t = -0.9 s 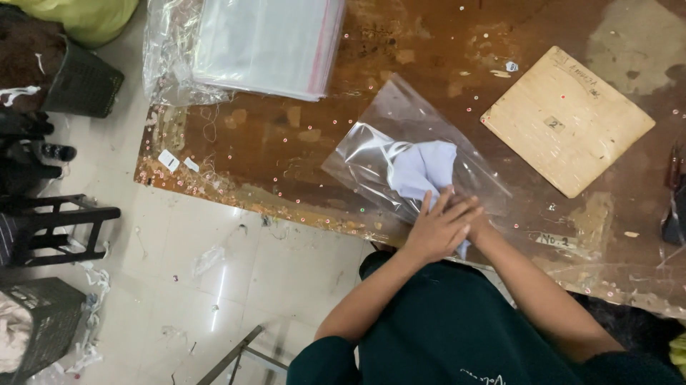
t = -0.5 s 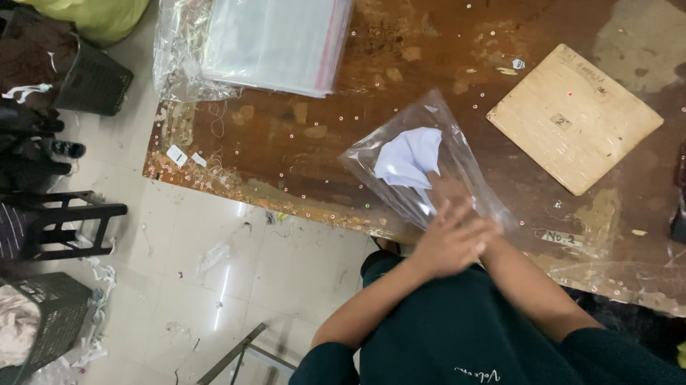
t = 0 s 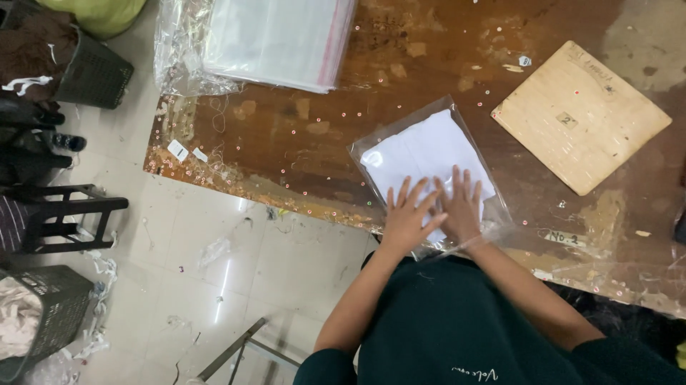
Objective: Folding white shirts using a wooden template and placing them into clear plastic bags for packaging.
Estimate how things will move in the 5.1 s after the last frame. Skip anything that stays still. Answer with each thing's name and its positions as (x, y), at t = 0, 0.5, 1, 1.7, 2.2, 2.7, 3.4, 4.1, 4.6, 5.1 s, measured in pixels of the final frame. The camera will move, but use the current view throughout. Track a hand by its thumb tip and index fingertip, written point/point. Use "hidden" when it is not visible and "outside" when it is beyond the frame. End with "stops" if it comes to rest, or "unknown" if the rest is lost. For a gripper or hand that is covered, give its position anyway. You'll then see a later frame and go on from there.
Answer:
white folded shirt: (424, 166) (427, 177) (425, 140) (422, 137) (420, 142) (423, 127) (422, 129) (417, 127) stops
clear plastic bag: (431, 176) (432, 179) (430, 143) (426, 145) (425, 148) (427, 136) (425, 137) (418, 138) (421, 136) (414, 129)
left hand: (446, 218)/(440, 193) (403, 207)/(387, 204) (455, 196)/(447, 178) (396, 216)/(378, 196) (392, 221)/(391, 218) (391, 210)/(393, 206) (396, 218)/(399, 207) (368, 196)/(376, 204) (378, 211)/(382, 208) (370, 186)/(369, 191)
right hand: (426, 209)/(431, 181) (454, 210)/(471, 186) (466, 200)/(437, 204) (459, 208)/(472, 184) (454, 223)/(458, 220) (467, 209)/(471, 190) (403, 221)/(403, 216) (670, 228)/outside (487, 194)/(486, 182) (475, 177)/(477, 181)

